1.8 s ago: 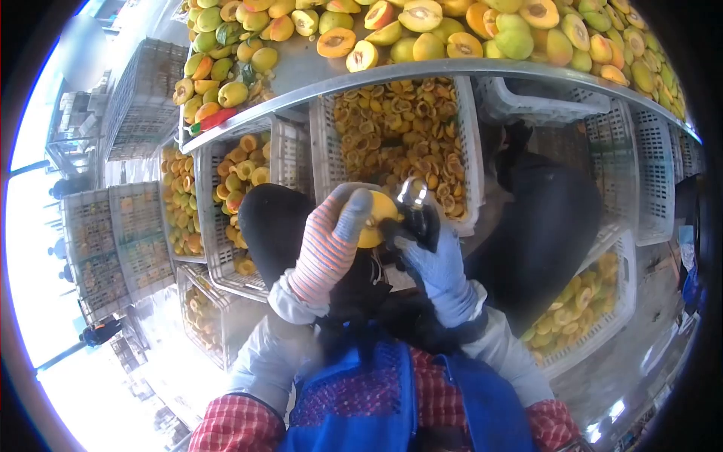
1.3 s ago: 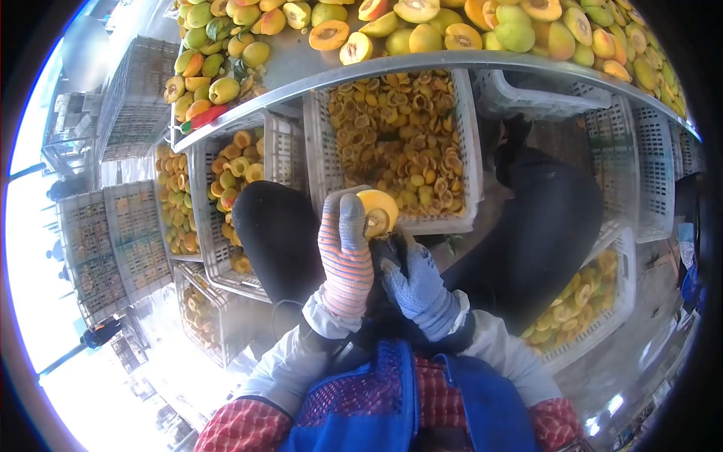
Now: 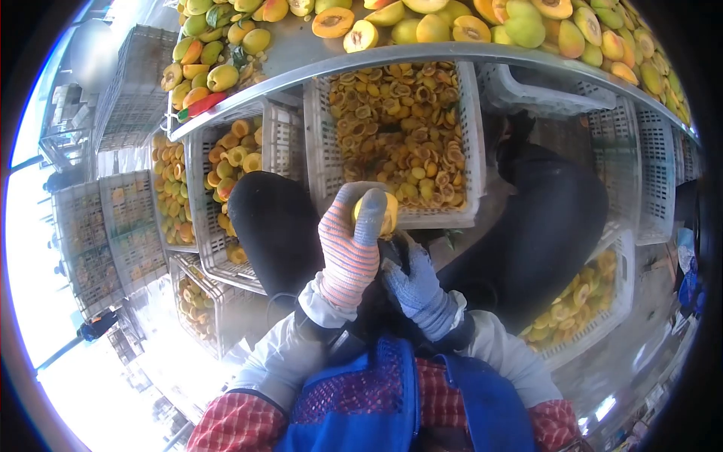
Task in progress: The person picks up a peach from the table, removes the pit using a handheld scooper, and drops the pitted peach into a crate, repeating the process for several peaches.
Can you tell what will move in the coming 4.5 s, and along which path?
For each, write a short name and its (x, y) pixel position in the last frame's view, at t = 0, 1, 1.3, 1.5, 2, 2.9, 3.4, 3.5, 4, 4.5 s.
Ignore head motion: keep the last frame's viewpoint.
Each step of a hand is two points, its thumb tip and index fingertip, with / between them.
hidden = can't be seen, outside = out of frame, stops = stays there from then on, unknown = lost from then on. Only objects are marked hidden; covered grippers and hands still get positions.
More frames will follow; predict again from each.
metal pit scooper: (386, 241) (379, 247) (381, 233) (380, 244) (395, 217) (420, 171) (385, 204) (386, 209) (391, 222) (393, 226)
yellow peach half: (377, 214) (382, 221) (384, 219) (388, 221) (223, 229) hidden hidden hidden hidden hidden
yellow peach half: (332, 23) (332, 23) (332, 23) (332, 23) (332, 23) (360, 102) (379, 183) (380, 189) (392, 203) (392, 211)
left hand: (380, 193)/(383, 194) (385, 201)/(393, 202) (377, 195)/(396, 202) (368, 191)/(402, 210) (191, 220)/(220, 204) (374, 101)/(367, 82) (360, 162)/(380, 165) (364, 169)/(383, 171) (399, 179)/(407, 183) (374, 177)/(406, 202)
right hand: (376, 262)/(383, 226) (383, 262)/(372, 271) (390, 238)/(377, 276) (396, 234)/(391, 278) (405, 220)/(391, 254) (418, 196)/(403, 184) (378, 234)/(382, 207) (378, 238)/(380, 210) (397, 242)/(377, 246) (410, 225)/(406, 262)

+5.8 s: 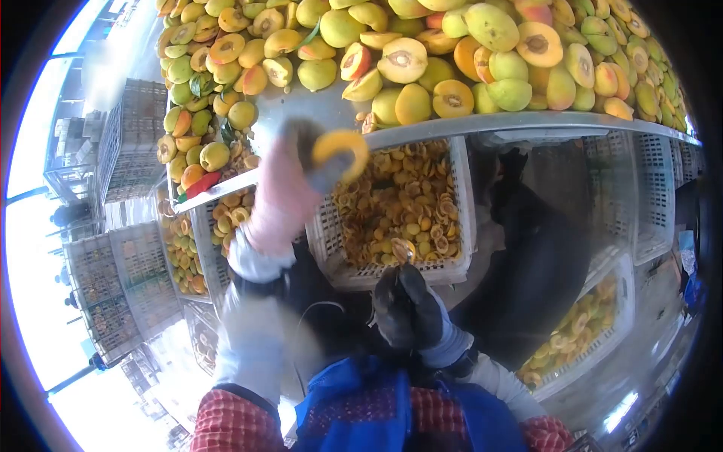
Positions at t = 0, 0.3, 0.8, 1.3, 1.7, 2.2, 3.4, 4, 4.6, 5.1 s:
metal pit scooper: (404, 257) (386, 265) (370, 294) (379, 308) (378, 314) (385, 272) (396, 292) (390, 272) (359, 313) (365, 310)
yellow peach half: (341, 155) (355, 255) (366, 284) (382, 296) (341, 297) hidden hidden hidden hidden hidden
yellow peach half: hidden hidden hidden hidden hidden hidden (339, 219) (352, 311) (351, 306) (356, 314)
peach pit: hidden hidden hidden hidden (372, 302) (383, 264) (390, 279) hidden hidden hidden
left hand: (347, 158)/(325, 135) (354, 247)/(359, 238) (341, 278)/(365, 262) (374, 279)/(390, 282) (312, 284)/(339, 281) (289, 62)/(261, 34) (351, 233)/(335, 191) (337, 312)/(331, 272) (323, 302)/(343, 279) (352, 298)/(371, 295)
right hand: (409, 272)/(388, 298) (390, 294)/(373, 287) (370, 321)/(370, 302) (384, 323)/(371, 323) (387, 306)/(381, 344) (388, 274)/(373, 303) (406, 303)/(378, 324) (371, 313)/(370, 296) (360, 341)/(366, 314) (378, 328)/(369, 316)

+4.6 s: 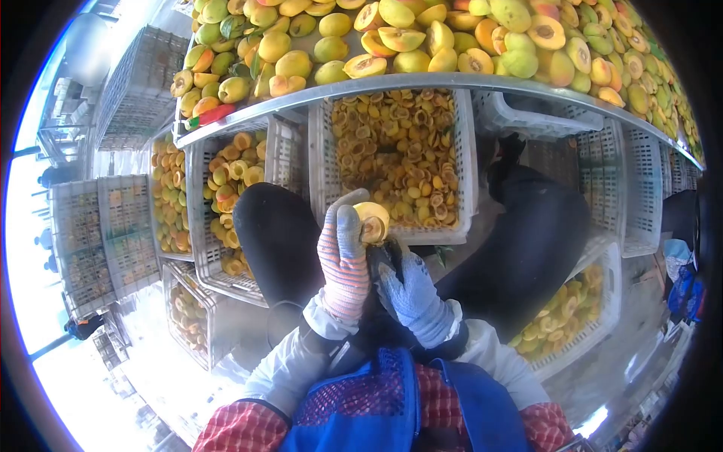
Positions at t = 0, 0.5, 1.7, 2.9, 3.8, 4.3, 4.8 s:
metal pit scooper: (374, 237) (376, 241) (374, 251) (391, 218) (403, 180) (375, 217) (377, 240)
yellow peach half: (369, 223) (375, 230) (380, 242) hidden hidden hidden hidden
yellow peach half: (287, 85) (287, 85) (287, 85) (284, 84) (373, 192) (362, 215) (376, 225)
left hand: (343, 210)/(361, 198) (375, 206)/(391, 213) (376, 222)/(392, 228) (286, 85)/(259, 95) (385, 210)/(373, 153) (349, 193)/(362, 185) (368, 203)/(379, 203)
right hand: (372, 268)/(380, 240) (390, 258)/(378, 251) (384, 255)/(367, 289) (399, 224)/(381, 251) (408, 197)/(389, 212) (387, 242)/(381, 237) (373, 265)/(373, 251)

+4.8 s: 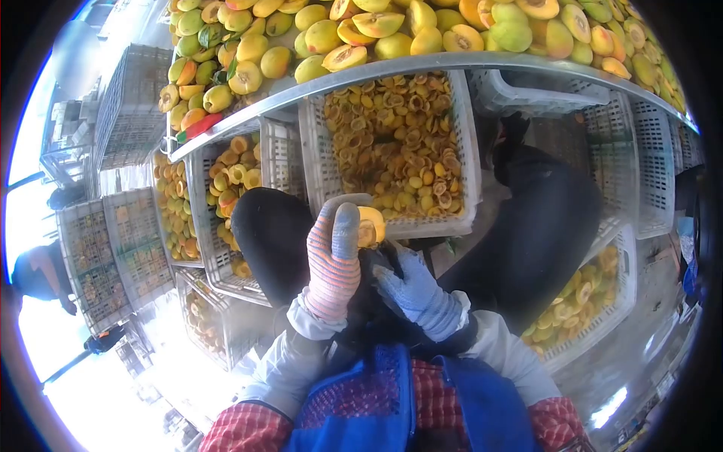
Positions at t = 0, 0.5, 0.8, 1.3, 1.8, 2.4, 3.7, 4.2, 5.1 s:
metal pit scooper: (369, 241) (379, 250) (370, 263) (386, 235) (389, 201) (404, 187) (387, 235) (380, 237) (400, 240)
yellow peach half: (365, 227) (376, 236) (364, 237) (249, 247) hidden hidden hidden hidden hidden
yellow peach half: (345, 58) (345, 58) (345, 58) (345, 58) (345, 58) (350, 51) (387, 213) (378, 220) (356, 241)
left hand: (349, 207)/(367, 203) (363, 213)/(383, 212) (366, 222)/(376, 216) (232, 235)/(245, 220) (340, 56)/(309, 58) (356, 55)/(337, 39) (370, 200)/(382, 187) (366, 201)/(381, 199) (332, 222)/(353, 224)
right hand: (367, 268)/(367, 252) (390, 249)/(380, 289) (382, 251)/(380, 289) (400, 229)/(391, 265) (397, 208)/(378, 239) (408, 196)/(386, 219) (388, 255)/(380, 240) (387, 249)/(371, 280) (412, 231)/(403, 266)

